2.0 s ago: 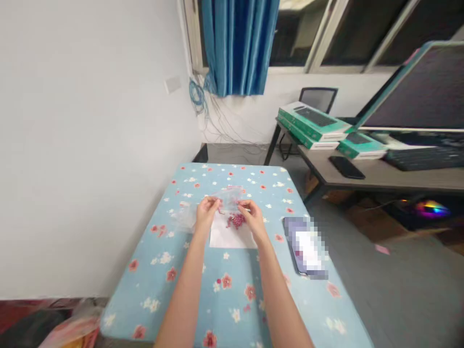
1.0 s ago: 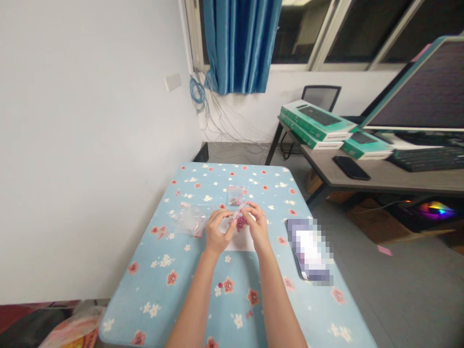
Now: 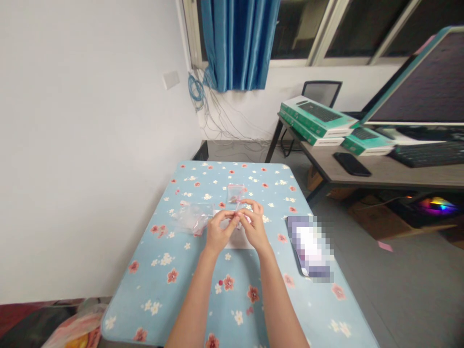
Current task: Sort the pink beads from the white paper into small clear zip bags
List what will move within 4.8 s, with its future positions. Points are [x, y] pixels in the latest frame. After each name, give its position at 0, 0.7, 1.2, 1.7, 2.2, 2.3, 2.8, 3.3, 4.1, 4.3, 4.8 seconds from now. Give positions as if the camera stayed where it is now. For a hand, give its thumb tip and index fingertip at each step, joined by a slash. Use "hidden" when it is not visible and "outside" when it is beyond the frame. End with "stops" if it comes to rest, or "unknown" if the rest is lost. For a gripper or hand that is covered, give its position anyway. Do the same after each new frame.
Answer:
left hand: [237, 217]/[237, 215] [231, 211]/[230, 216] [226, 214]/[228, 217] [232, 220]/[231, 210] [247, 235]/[238, 211] [245, 232]/[236, 210] [236, 224]/[232, 208] [233, 226]/[230, 204] [232, 228]/[229, 203] [235, 226]/[228, 201] [238, 220]/[231, 204]
right hand: [237, 212]/[233, 219] [232, 215]/[228, 220] [233, 215]/[230, 219] [242, 211]/[239, 218] [242, 215]/[241, 225] [244, 214]/[242, 224] [233, 223]/[235, 222] [248, 211]/[249, 215] [244, 209]/[244, 213] [244, 210]/[243, 213] [249, 209]/[246, 214]

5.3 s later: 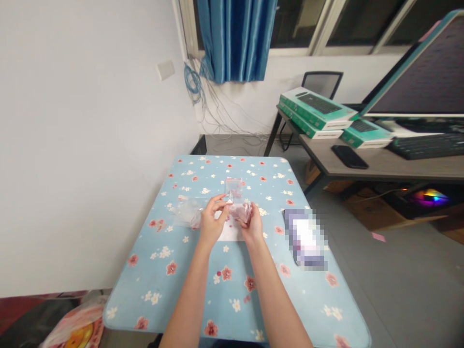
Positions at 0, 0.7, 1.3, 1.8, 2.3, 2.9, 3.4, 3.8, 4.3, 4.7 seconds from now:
small clear zip bag: [235, 210] [217, 209] [198, 211] [192, 212] stops
left hand: [228, 206]/[225, 197] [200, 204]/[194, 195] [183, 205]/[179, 197] [224, 213]/[223, 207] [228, 214]/[225, 206] [240, 229]/[241, 215] [240, 226]/[241, 215] [242, 228]/[244, 218] [237, 220]/[240, 214] [231, 197]/[231, 191]
right hand: [250, 200]/[248, 208] [232, 204]/[234, 214] [259, 200]/[258, 214] [268, 191]/[265, 207] [251, 187]/[248, 201] [249, 187]/[247, 202] [256, 186]/[247, 195] [262, 186]/[251, 193] [268, 185]/[257, 191] [243, 188]/[242, 185]

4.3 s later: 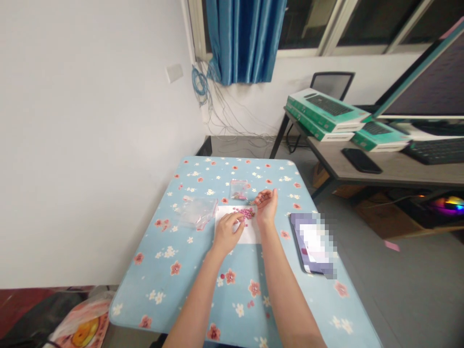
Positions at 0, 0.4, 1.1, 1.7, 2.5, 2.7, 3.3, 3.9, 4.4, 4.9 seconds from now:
small clear zip bag: [239, 190] [240, 191] [241, 186] [237, 203] [239, 208] [240, 212] [239, 216] [240, 218] [239, 217] [240, 224]
left hand: [242, 222]/[245, 217] [236, 199]/[236, 193] [234, 196]/[232, 185] [229, 208]/[231, 207] [229, 211]/[232, 207] [235, 217]/[238, 205] [242, 213]/[246, 215] [236, 211]/[239, 216] [233, 209]/[234, 205] [253, 245]/[246, 213]
right hand: [274, 188]/[263, 194] [248, 190]/[248, 187] [248, 194]/[250, 187] [248, 198]/[245, 203] [248, 203]/[248, 205] [250, 202]/[249, 205] [244, 206]/[242, 210] [242, 209]/[241, 215] [245, 211]/[245, 219] [246, 218]/[248, 227]

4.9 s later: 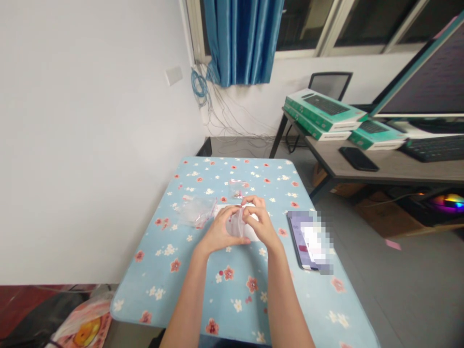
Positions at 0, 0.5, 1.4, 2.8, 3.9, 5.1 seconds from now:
small clear zip bag: [238, 221] [233, 217] [230, 211] [233, 212] [196, 204] [203, 209]
left hand: [250, 242]/[244, 210] [229, 226]/[231, 209] [218, 221]/[222, 199] [228, 219]/[234, 199] [188, 204]/[185, 194] [196, 205]/[197, 201]
right hand: [243, 215]/[245, 224] [245, 212]/[249, 218] [240, 209]/[238, 206] [241, 205]/[239, 204] [205, 199]/[209, 207] [267, 190]/[262, 204]

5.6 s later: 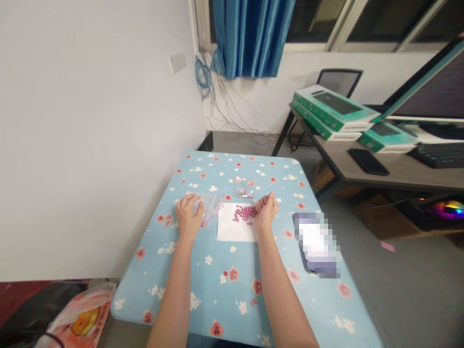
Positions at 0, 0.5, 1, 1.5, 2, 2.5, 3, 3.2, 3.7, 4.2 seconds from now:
left hand: [200, 202]/[201, 198] [200, 203]/[201, 198] [200, 202]/[201, 198] [200, 203]/[200, 198] [199, 202]/[200, 197] [225, 197]/[227, 193] [242, 192]/[239, 187] [242, 192]/[238, 186] [241, 190]/[240, 181] [237, 196]/[237, 189]
right hand: [273, 191]/[266, 205] [266, 190]/[260, 205] [263, 191]/[257, 204] [264, 191]/[255, 197] [268, 192]/[257, 193] [266, 185]/[262, 186] [265, 186]/[261, 187] [257, 188]/[255, 185] [252, 188]/[252, 184] [264, 186]/[258, 190]

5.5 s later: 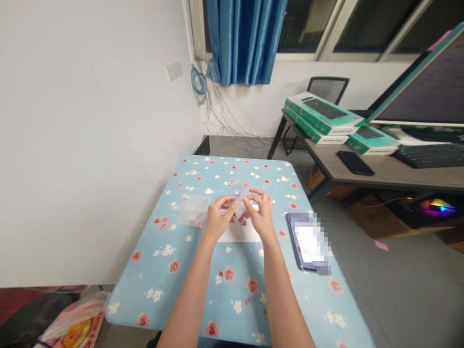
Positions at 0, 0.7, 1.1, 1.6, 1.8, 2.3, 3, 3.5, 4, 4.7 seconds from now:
small clear zip bag: [239, 204] [236, 209] [237, 210] [237, 212] [237, 211] [239, 213] [238, 216] [236, 218] [236, 217] [240, 215]
left hand: [236, 203]/[237, 200] [234, 204]/[236, 204] [236, 205]/[236, 201] [236, 208]/[237, 209] [235, 208]/[236, 212] [230, 210]/[233, 212] [247, 234]/[242, 202] [246, 228]/[237, 205] [241, 223]/[235, 205] [233, 227]/[234, 202]
right hand: [244, 199]/[242, 203] [237, 203]/[235, 206] [239, 204]/[236, 208] [239, 207]/[236, 211] [240, 208]/[238, 214] [244, 210]/[241, 214] [249, 213]/[246, 220] [246, 214]/[247, 213] [241, 215]/[241, 219] [250, 205]/[254, 202]

